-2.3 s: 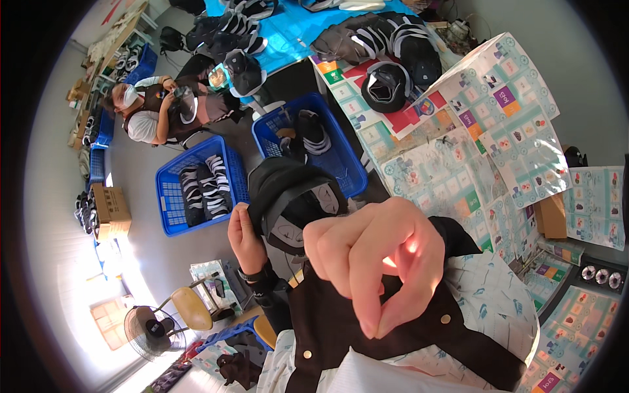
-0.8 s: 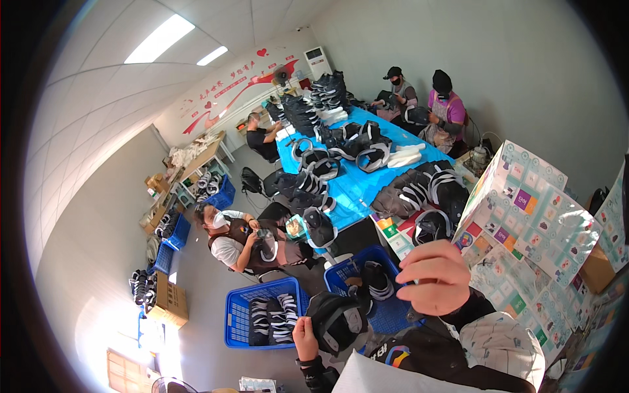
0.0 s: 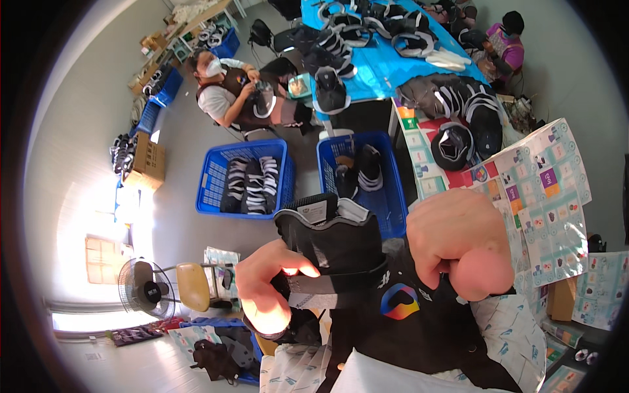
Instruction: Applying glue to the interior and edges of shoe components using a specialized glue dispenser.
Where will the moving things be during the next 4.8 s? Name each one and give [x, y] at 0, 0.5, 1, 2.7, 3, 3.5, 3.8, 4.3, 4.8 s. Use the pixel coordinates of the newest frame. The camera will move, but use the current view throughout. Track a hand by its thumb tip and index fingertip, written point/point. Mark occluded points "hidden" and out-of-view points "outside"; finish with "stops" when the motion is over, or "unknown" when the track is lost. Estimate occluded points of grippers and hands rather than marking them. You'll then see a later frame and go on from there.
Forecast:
black shoe upper with grey lining: [329, 248] [342, 231] [352, 241] [305, 246] [291, 243] [333, 253] [399, 255] [418, 267] [372, 252]
left hand: [240, 298]/[303, 268] [357, 266]/[354, 255] [328, 221]/[337, 233] [280, 222]/[279, 227] [288, 237]/[285, 234] [302, 257]/[300, 237] [340, 260]/[355, 255] [399, 255]/[407, 250] [350, 238]/[359, 238]
right hand: [450, 292]/[436, 271] [356, 257]/[373, 258] [433, 245]/[437, 242] [362, 291]/[331, 244] [310, 235]/[305, 198] [367, 230]/[352, 209] [416, 245]/[414, 240] [434, 271]/[431, 267] [443, 254]/[436, 253]

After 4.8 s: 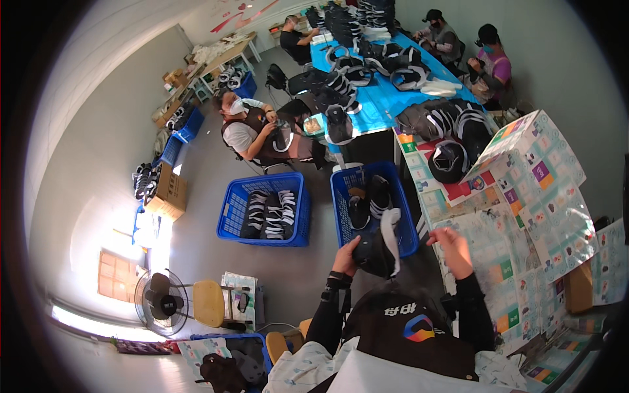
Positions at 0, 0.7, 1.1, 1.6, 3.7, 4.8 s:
black shoe upper with grey lining: [378, 248] [368, 235] [437, 229] [444, 265] [475, 277] [475, 273]
glue spray gun with red trigger: hidden hidden hidden [481, 341] [502, 339] [515, 313]
left hand: [357, 234]/[366, 235] [348, 237]/[357, 237] [412, 212]/[423, 216] [424, 240]/[427, 248] [471, 254]/[474, 254] [482, 252]/[471, 248]
right hand: [436, 230]/[431, 234] [433, 260]/[428, 257] [443, 242]/[448, 243] [445, 279]/[449, 279] [484, 342]/[493, 339] [493, 314]/[495, 307]

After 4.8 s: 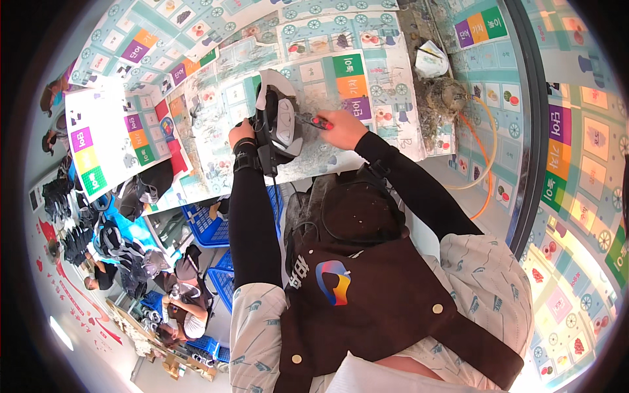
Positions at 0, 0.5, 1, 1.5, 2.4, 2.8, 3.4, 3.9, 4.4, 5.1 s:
black shoe upper with grey lining: [277, 118] [279, 118] [279, 119] [283, 120] [269, 125] [279, 129] [277, 133] [277, 139] [278, 142] [279, 144]
glue spray gun with red trigger: [318, 122] [320, 126] [324, 133] [340, 119] [324, 127] [337, 122] [328, 115] [332, 127] [332, 136] [333, 145]
left hand: [247, 115]/[245, 127] [249, 115]/[244, 127] [249, 118]/[243, 126] [248, 118]/[254, 116] [240, 119]/[247, 111] [248, 117]/[251, 111] [251, 108]/[250, 117] [252, 115]/[251, 122] [251, 123]/[251, 129] [252, 126]/[253, 132]
right hand: [324, 129]/[316, 119] [325, 131]/[322, 123] [337, 133]/[331, 126] [342, 137]/[335, 127] [332, 132]/[323, 124] [336, 136]/[331, 130] [329, 126]/[327, 122] [334, 135]/[328, 128] [335, 142]/[328, 134] [337, 156]/[329, 150]

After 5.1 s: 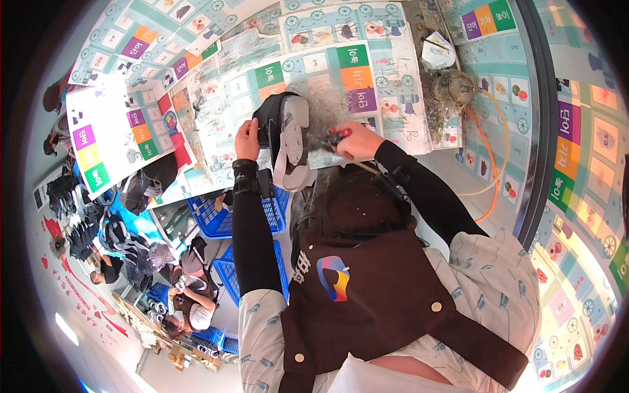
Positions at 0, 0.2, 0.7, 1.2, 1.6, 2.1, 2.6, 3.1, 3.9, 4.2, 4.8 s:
black shoe upper with grey lining: [283, 136] [284, 137] [295, 138] [288, 124] [286, 109] [295, 107] [261, 91] [277, 77] [274, 108] [276, 108] [275, 135]
glue spray gun with red trigger: [336, 137] [339, 129] [365, 113] [375, 106] [359, 119] [350, 121] [356, 114] [347, 103] [348, 117] [351, 117] [372, 93]
left hand: [255, 118]/[256, 124] [256, 117]/[256, 124] [281, 118]/[276, 120] [264, 124]/[254, 123] [292, 87]/[289, 84] [301, 82]/[299, 83] [286, 80]/[284, 74] [298, 85]/[294, 73] [295, 132]/[286, 124] [296, 131]/[288, 124] [248, 159]/[243, 156]
right hand: [341, 147]/[333, 142] [342, 145]/[333, 134] [365, 129]/[356, 117] [376, 121]/[367, 108] [366, 128]/[358, 110] [360, 125]/[356, 118] [363, 125]/[354, 117] [356, 109]/[354, 104] [354, 127]/[346, 118] [356, 130]/[346, 120] [363, 109]/[370, 90]

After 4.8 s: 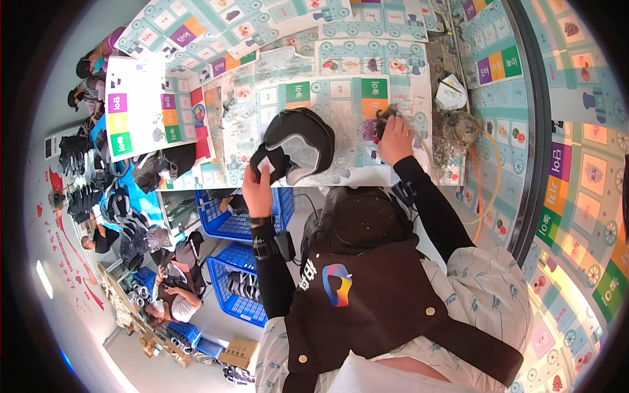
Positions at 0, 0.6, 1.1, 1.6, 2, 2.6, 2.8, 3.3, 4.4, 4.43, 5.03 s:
black shoe upper with grey lining: [295, 145] [259, 176] [288, 145] [298, 126] [295, 124] [298, 123] [302, 125] [300, 121] [303, 116] stops
glue spray gun with red trigger: [386, 123] [391, 139] [391, 139] [392, 121] [350, 128] [364, 123] [368, 128] [369, 145] [366, 155] [365, 155] [371, 143]
left hand: [266, 162]/[262, 158] [246, 179]/[246, 170] [260, 153]/[261, 149] [272, 116]/[276, 122] [262, 116]/[268, 123] [268, 116]/[272, 122] [271, 118]/[274, 123] [268, 114]/[260, 110] [272, 109]/[271, 101] stops
right hand: [377, 137]/[386, 120] [326, 126]/[318, 130] [331, 140]/[333, 132] [392, 133]/[396, 121] [348, 135]/[346, 130] [357, 137]/[356, 131] [365, 139]/[363, 132] [372, 152]/[368, 143] [372, 158]/[367, 149] [372, 159]/[366, 151] [374, 154]/[368, 147]

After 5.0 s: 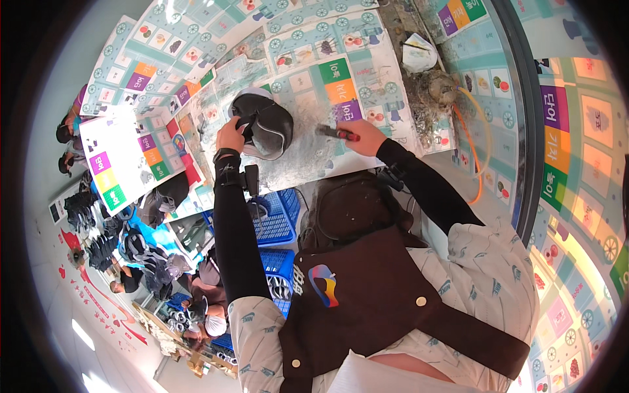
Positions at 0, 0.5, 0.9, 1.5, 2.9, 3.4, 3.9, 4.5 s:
black shoe upper with grey lining: [262, 125] [262, 125] [263, 123] [234, 192] [161, 249] [168, 249] stops
glue spray gun with red trigger: [338, 134] [326, 113] [330, 108] [362, 99] hidden hidden hidden hidden
left hand: [242, 123]/[240, 114] [243, 126]/[240, 117] [245, 125]/[242, 117] [233, 203]/[229, 204] [169, 224]/[169, 225] [310, 269]/[313, 267] [323, 276]/[322, 273] [310, 268]/[312, 265]
right hand: [349, 142]/[342, 136] [338, 119]/[329, 112] [342, 115]/[332, 107] [368, 108]/[364, 86] [270, 183]/[266, 176] [223, 212]/[220, 208] [205, 245]/[208, 238] [172, 193]/[172, 179]

